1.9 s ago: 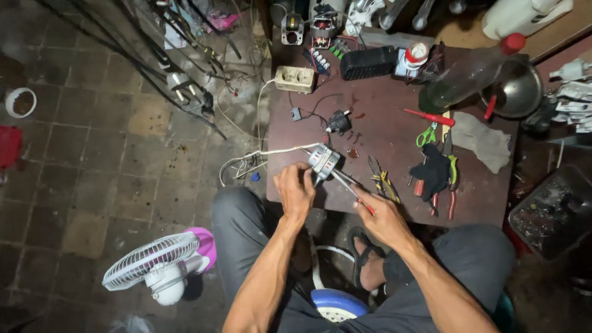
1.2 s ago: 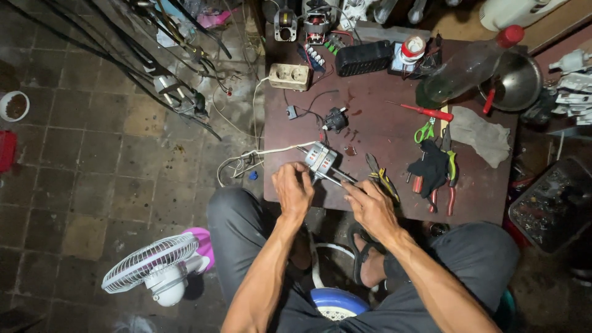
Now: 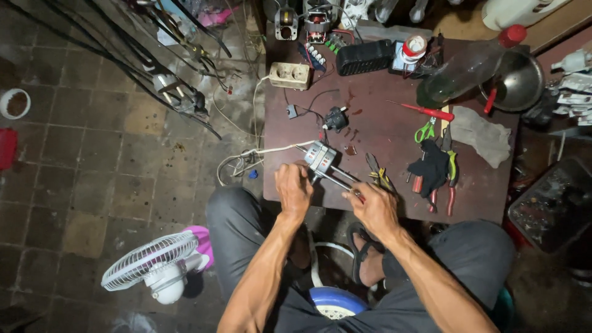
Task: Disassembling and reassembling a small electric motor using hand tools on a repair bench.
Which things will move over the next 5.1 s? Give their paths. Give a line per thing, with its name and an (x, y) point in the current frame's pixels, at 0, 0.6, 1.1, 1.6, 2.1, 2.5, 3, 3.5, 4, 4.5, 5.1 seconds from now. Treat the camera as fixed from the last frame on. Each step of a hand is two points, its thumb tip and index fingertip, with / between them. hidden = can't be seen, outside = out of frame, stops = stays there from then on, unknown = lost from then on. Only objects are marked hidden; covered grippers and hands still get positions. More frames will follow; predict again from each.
red-handled screwdriver with steel shaft: (352, 191) (351, 191) (348, 190) (347, 191) (349, 191) (348, 197) (347, 191) (346, 190) (344, 192) (446, 163) (385, 198)
black cloth: (431, 166) (431, 166) (431, 166) (431, 166) (431, 166) (431, 166) (431, 166) (431, 166) (431, 166) (433, 160) (351, 211)
left hand: (301, 175)/(302, 179) (301, 173)/(303, 179) (300, 177)/(299, 180) (302, 180)/(299, 179) (300, 177)/(299, 180) (299, 174)/(298, 181) (302, 164)/(300, 167) (304, 165)/(304, 168) (303, 164)/(304, 165) (293, 173)/(294, 175) (336, 213)/(344, 196)
right hand: (346, 196)/(351, 190) (342, 194)/(345, 191) (340, 193)/(347, 189) (341, 195)/(346, 189) (340, 196)/(347, 190) (340, 186)/(341, 193) (340, 196)/(342, 187) (340, 195)/(341, 187) (340, 194)/(338, 188) (422, 167)/(449, 155) (364, 196)/(366, 203)

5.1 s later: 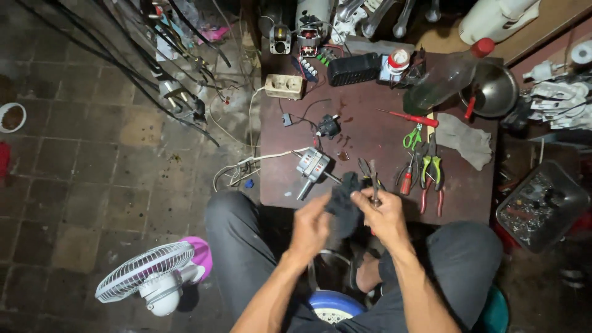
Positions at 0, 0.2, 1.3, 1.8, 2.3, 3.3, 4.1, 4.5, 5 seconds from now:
red-handled screwdriver with steel shaft: (376, 196) (362, 198) (346, 194) (343, 190) (341, 190) (337, 188) (340, 187) (340, 194) (337, 190)
black cloth: (343, 208) (316, 199) (302, 153) (301, 152) (303, 152) (302, 148) stops
left hand: (329, 210)/(336, 194) (297, 197)/(299, 186) (293, 170)/(311, 151) (285, 172)/(312, 148) (285, 173)/(313, 146) (292, 172)/(308, 144) (288, 170)/(307, 142) (294, 170)/(308, 144) (293, 168)/(310, 142)
right hand: (355, 195)/(358, 202) (341, 196)/(343, 202) (345, 203)/(345, 192) (341, 197)/(337, 188) (339, 199)/(337, 188) (342, 201)/(334, 188) (340, 194)/(338, 187) (338, 189)/(335, 191) (335, 191)/(334, 190)

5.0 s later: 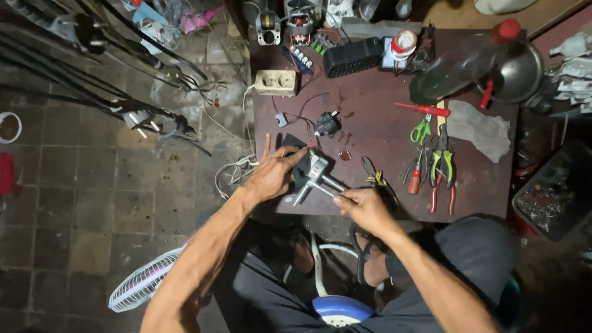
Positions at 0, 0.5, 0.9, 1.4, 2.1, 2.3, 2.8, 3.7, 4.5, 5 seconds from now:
red-handled screwdriver with steel shaft: (339, 198) (339, 201) (339, 203) (337, 199) (329, 196) (335, 200) (377, 206) (333, 243) (376, 224) (373, 230)
black cloth: (296, 155) (296, 156) (295, 153) (295, 157) (293, 157) (292, 169) (233, 219) (292, 241) (325, 237) (321, 230)
left hand: (290, 178)/(306, 148) (287, 184)/(303, 151) (284, 184)/(301, 150) (285, 185)/(302, 150) (285, 177)/(302, 149) (280, 171)/(298, 145) (206, 227)/(219, 197) (241, 242)/(284, 203) (326, 249)/(320, 227) (311, 240)/(311, 225)
right hand: (336, 200)/(336, 197) (336, 208)/(336, 200) (332, 211)/(339, 203) (331, 197)/(338, 214) (324, 196)/(327, 207) (332, 202)/(335, 209) (379, 208)/(372, 213) (301, 260)/(318, 228) (357, 214)/(359, 219) (350, 225)/(352, 212)

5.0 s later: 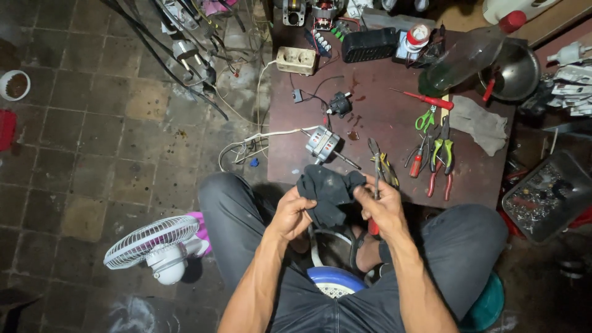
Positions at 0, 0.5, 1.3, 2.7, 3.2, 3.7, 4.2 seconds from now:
small silver electric motor: (322, 143) (322, 143) (321, 144) (321, 166) (331, 156) (333, 152) (354, 146)
red-handled screwdriver with steel shaft: (376, 195) (373, 198) (410, 182) (431, 180) (448, 168) (421, 152) (410, 146)
black cloth: (327, 193) (329, 192) (381, 175) (394, 173) (415, 160) (425, 140) (422, 140)
left hand: (317, 203)/(318, 189) (325, 200)/(324, 188) (311, 177)/(309, 176) (327, 168)/(323, 167) (355, 138)/(350, 143) (363, 133)/(359, 138) (325, 125)/(323, 130)
right hand: (357, 188)/(358, 178) (347, 196)/(356, 188) (401, 182)/(404, 175) (415, 181)/(418, 174) (431, 164)/(438, 160) (416, 152)/(418, 149) (406, 147)/(412, 149)

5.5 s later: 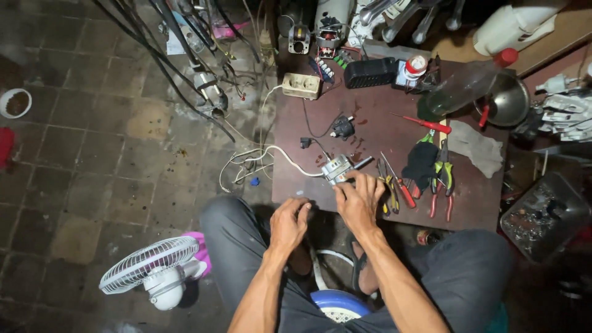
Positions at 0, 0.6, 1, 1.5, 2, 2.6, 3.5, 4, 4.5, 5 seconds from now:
left hand: (309, 205)/(310, 202) (310, 205)/(310, 201) (312, 205)/(312, 202) (313, 205)/(312, 202) (315, 205)/(314, 203) (318, 201)/(317, 196) (333, 185)/(325, 172) (329, 180)/(326, 174) (302, 173)/(300, 169) (340, 197)/(337, 187)
right hand: (336, 187)/(340, 188) (332, 183)/(337, 185) (331, 181)/(338, 183) (338, 182)/(343, 182) (336, 183)/(339, 182) (334, 181)/(339, 182) (349, 192)/(352, 188) (370, 187)/(371, 185) (358, 151)/(360, 156) (362, 184)/(359, 180)

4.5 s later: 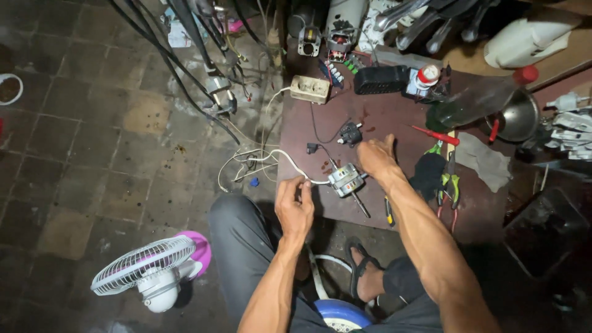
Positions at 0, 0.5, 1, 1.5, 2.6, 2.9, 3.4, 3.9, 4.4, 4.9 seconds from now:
red-handled screwdriver with steel shaft: (407, 193) (407, 193) (407, 193) (407, 193) (405, 194) (361, 220) (358, 215) (357, 213) stops
left hand: (308, 183)/(307, 179) (347, 210)/(345, 200) (370, 233)/(373, 229) (329, 197)/(332, 199) (322, 177)/(322, 176) (327, 180)/(327, 177) (332, 180)/(331, 178) stops
right hand: (364, 160)/(365, 164) (369, 198)/(367, 193) (366, 226)/(362, 226) (409, 198)/(419, 180) (403, 205)/(402, 198) (356, 219)/(353, 215) (355, 214)/(352, 210) (353, 214)/(350, 209) stops

